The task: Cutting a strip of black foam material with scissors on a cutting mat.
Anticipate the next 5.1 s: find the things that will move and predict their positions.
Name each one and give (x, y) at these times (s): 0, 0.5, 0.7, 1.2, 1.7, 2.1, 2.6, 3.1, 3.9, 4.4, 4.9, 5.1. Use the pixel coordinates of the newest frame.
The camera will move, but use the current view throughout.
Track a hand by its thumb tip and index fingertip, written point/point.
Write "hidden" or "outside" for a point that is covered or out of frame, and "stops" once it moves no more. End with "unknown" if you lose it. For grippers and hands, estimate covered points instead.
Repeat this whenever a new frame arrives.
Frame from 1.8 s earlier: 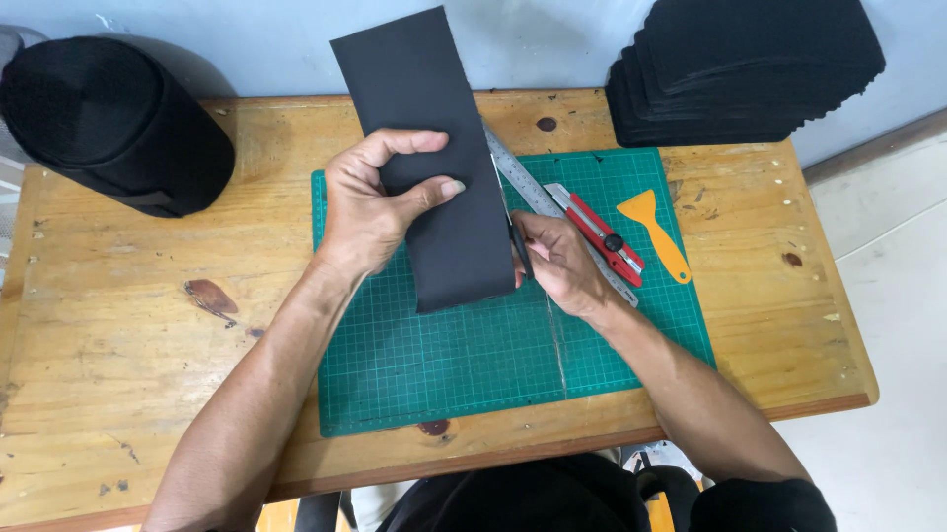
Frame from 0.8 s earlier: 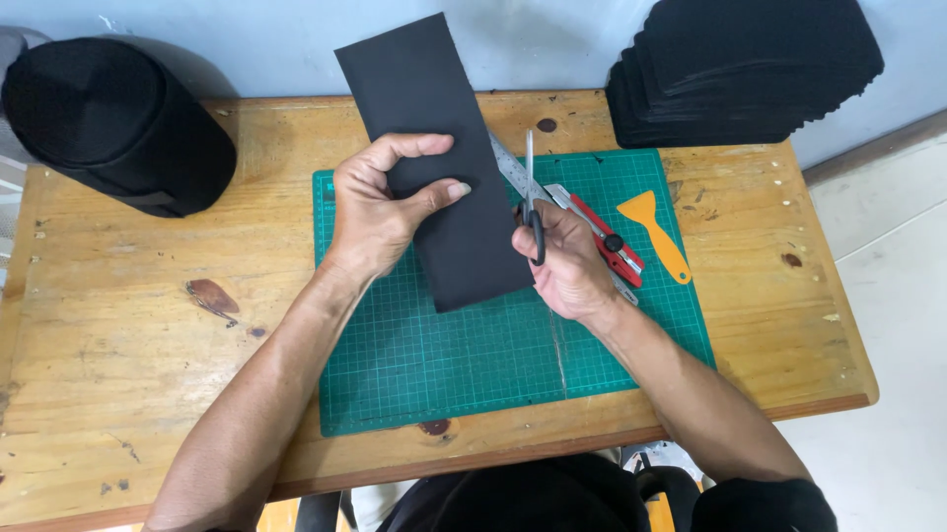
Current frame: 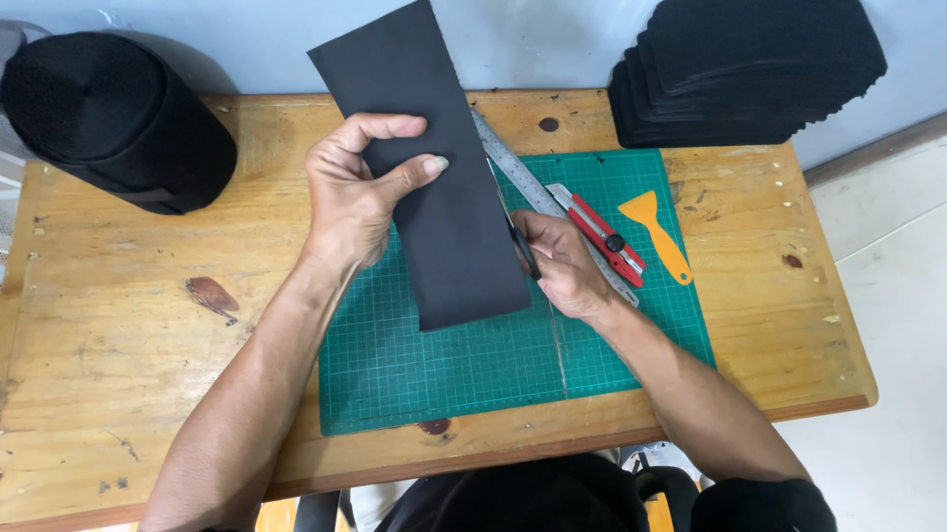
black foam strip: (434, 174) (437, 178) (438, 180) (438, 183) (443, 188) (449, 196) (445, 190) (438, 180) (445, 191) (453, 197) (447, 217) (445, 214)
black-handled scissors: (511, 222) (513, 220) (511, 222) (512, 223) (513, 222) (516, 216) (514, 218) (510, 222) (514, 220) (531, 203) (532, 205) (509, 219)
left hand: (440, 159)/(415, 121) (444, 163)/(419, 126) (445, 167)/(425, 130) (447, 172)/(427, 133) (450, 177)/(432, 137) (456, 182)/(438, 142) (453, 178)/(433, 137) (444, 166)/(421, 127) (453, 180)/(433, 138) (462, 186)/(445, 144) (442, 163)/(421, 124) (441, 162)/(415, 121)
right hand: (504, 249)/(519, 259) (494, 243)/(515, 266) (506, 249)/(522, 265) (501, 252)/(516, 268) (498, 250)/(513, 269) (499, 238)/(516, 264) (501, 242)/(514, 267) (498, 247)/(516, 272) (498, 241)/(513, 265) (503, 232)/(518, 238) (521, 228)/(515, 243) (509, 243)/(509, 256)

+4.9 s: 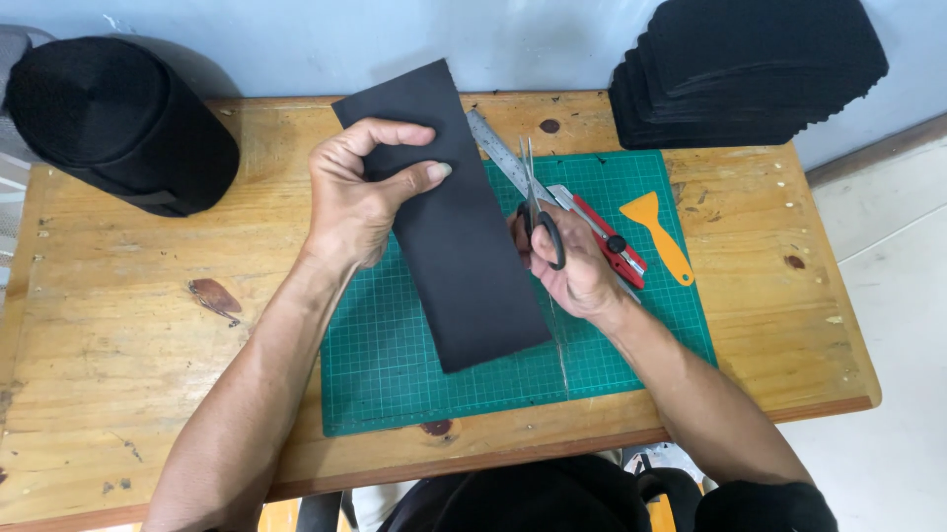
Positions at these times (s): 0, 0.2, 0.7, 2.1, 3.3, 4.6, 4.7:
black foam strip: (448, 219) (446, 215) (453, 225) (455, 237) (459, 244) (464, 238) (462, 236)
black-handled scissors: (533, 207) (510, 221) (514, 225) (509, 227) (515, 227) (533, 205) (524, 213)
left hand: (443, 165)/(422, 126) (442, 164)/(416, 123) (454, 175)/(430, 133) (458, 180)/(441, 144) (462, 186)/(447, 155) stops
right hand: (522, 229)/(516, 245) (510, 244)/(510, 257) (501, 246)/(517, 264) (499, 247)/(516, 271) (500, 242)/(513, 270) (521, 222)/(525, 247) (505, 239)/(523, 238)

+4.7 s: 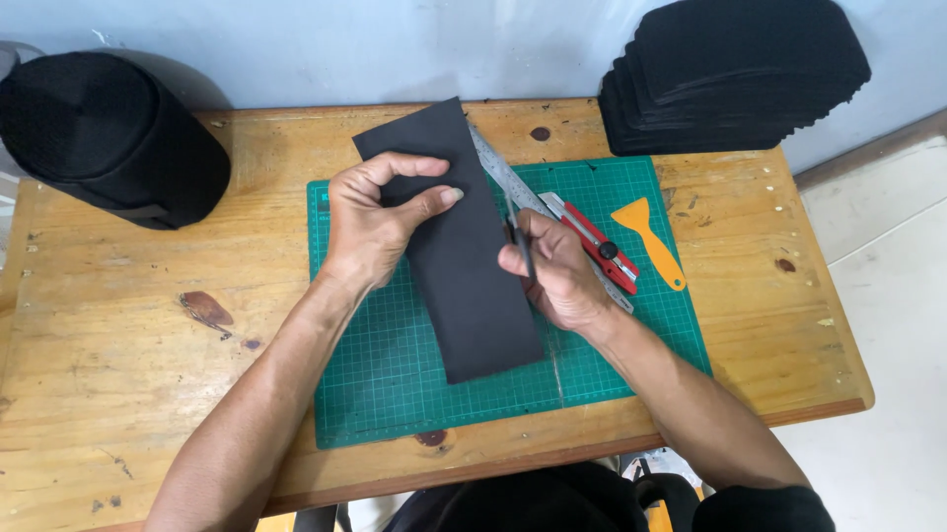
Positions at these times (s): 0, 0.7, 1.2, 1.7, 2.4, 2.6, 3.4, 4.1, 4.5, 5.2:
black foam strip: (453, 245) (453, 278) (460, 279) (464, 287) (464, 298) (465, 295) (465, 304) (464, 295) (443, 221) (437, 260)
black-handled scissors: (515, 222) (502, 227) (503, 232) (505, 232) (507, 230) (508, 231) (508, 229) (512, 215) (535, 203) (524, 205)
left hand: (452, 192)/(437, 160) (442, 179)/(420, 154) (449, 186)/(432, 160) (458, 194)/(441, 167) (467, 204)/(450, 175) (465, 202)/(448, 174) (468, 210)/(455, 179) (464, 205)/(449, 176) (402, 149)/(371, 121) (479, 248)/(474, 185)
right hand: (496, 248)/(514, 246) (495, 244)/(505, 262) (492, 250)/(506, 270) (489, 252)/(504, 272) (495, 246)/(507, 269) (491, 248)/(507, 272) (492, 244)/(504, 271) (498, 236)/(508, 263) (514, 230)/(509, 221) (500, 228)/(529, 197)

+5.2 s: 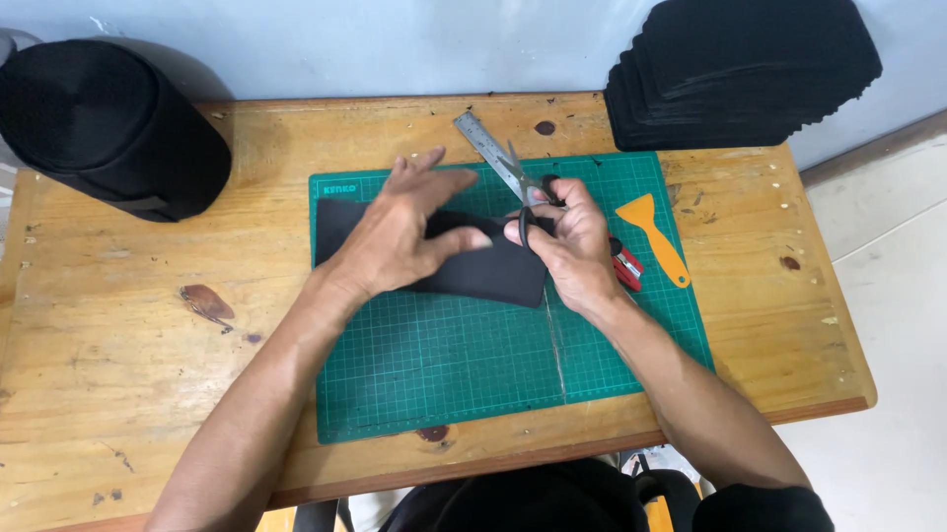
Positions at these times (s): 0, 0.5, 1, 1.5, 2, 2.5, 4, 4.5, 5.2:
black foam strip: (440, 254) (440, 202) (419, 189) (373, 164) (280, 181) (278, 189) (298, 182) (270, 186) (277, 193)
black-handled scissors: (528, 199) (546, 182) (561, 170) (529, 208) (500, 234) (496, 237) (496, 233) (498, 233) (492, 238)
left hand: (483, 242)/(478, 179) (485, 230)/(471, 191) (534, 254)/(519, 248) (463, 175)/(469, 178) (466, 173)/(449, 169) (469, 173)/(456, 172) (476, 179)/(461, 181) (458, 162)/(446, 168) (469, 177)/(450, 173)
right hand: (504, 223)/(533, 191) (525, 206)/(554, 181) (537, 202)/(574, 170) (513, 230)/(517, 237) (489, 264)/(500, 276) (486, 264)/(493, 279) (485, 259)/(497, 276) (489, 258)/(498, 278) (483, 265)/(492, 282)

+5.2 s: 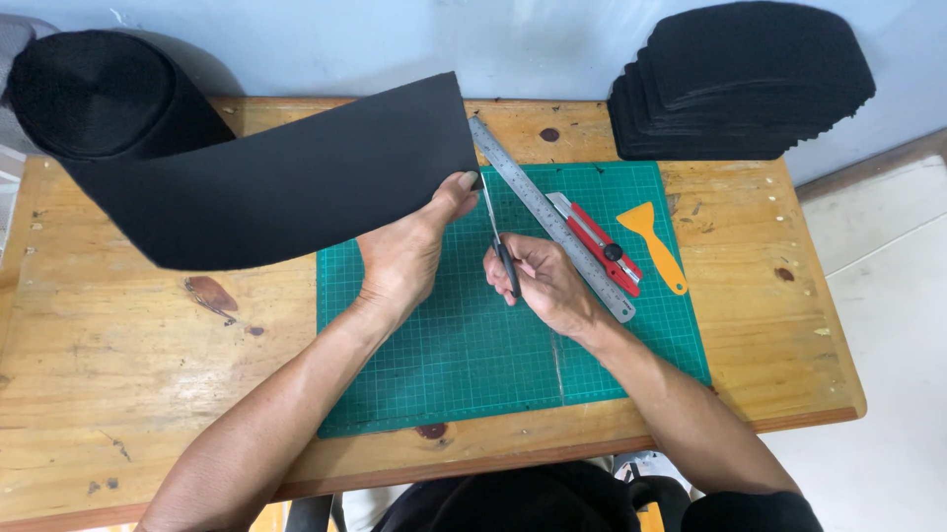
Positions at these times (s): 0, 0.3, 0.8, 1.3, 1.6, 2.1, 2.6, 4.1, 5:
black foam strip: (289, 188) (288, 189) (298, 178) (313, 177) (326, 179) (330, 178) (337, 183) (410, 237) (388, 241)
black-handled scissors: (497, 239) (497, 239) (504, 234) (504, 231) (507, 232) (509, 228) (511, 228) (571, 195) (517, 228)
left hand: (478, 179)/(459, 175) (478, 180)/(456, 173) (479, 177)/(458, 173) (485, 182)/(463, 179) (484, 184)/(470, 186) (488, 190)/(474, 187) (493, 191)/(480, 200) (470, 179)/(476, 162) (446, 180)/(424, 147)
right hand: (487, 266)/(496, 283) (484, 261)/(495, 282) (494, 259)/(502, 278) (488, 256)/(499, 274) (490, 253)/(503, 274) (491, 253)/(502, 274) (495, 251)/(506, 272) (538, 222)/(552, 209) (504, 253)/(506, 261)

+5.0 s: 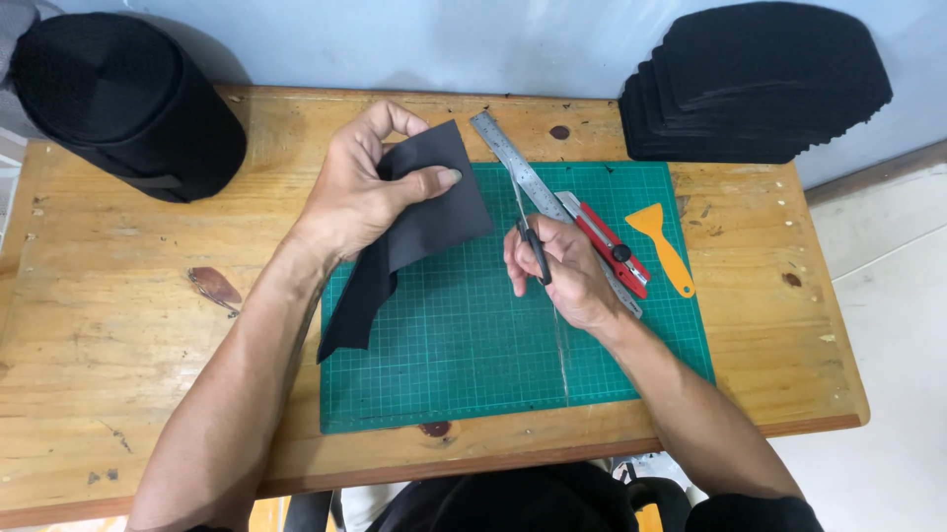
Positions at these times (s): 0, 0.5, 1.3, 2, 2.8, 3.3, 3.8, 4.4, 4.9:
black foam strip: (397, 236) (403, 248) (403, 250) (405, 253) (405, 255) (411, 257) stops
black-handled scissors: (527, 226) (505, 244) (504, 245) (503, 246) (511, 246) stops
left hand: (457, 175)/(436, 141) (462, 187)/(447, 169) (463, 186)/(450, 168) (466, 190)/(453, 172) (469, 188)/(456, 176) (470, 187)/(455, 173) (476, 197)/(463, 182) (466, 180)/(463, 182) (472, 188)/(467, 192)
right hand: (513, 251)/(515, 260) (497, 273)/(505, 282) (494, 275)/(509, 289) (491, 275)/(507, 288) (502, 274)/(505, 283) (491, 270)/(508, 286) stops

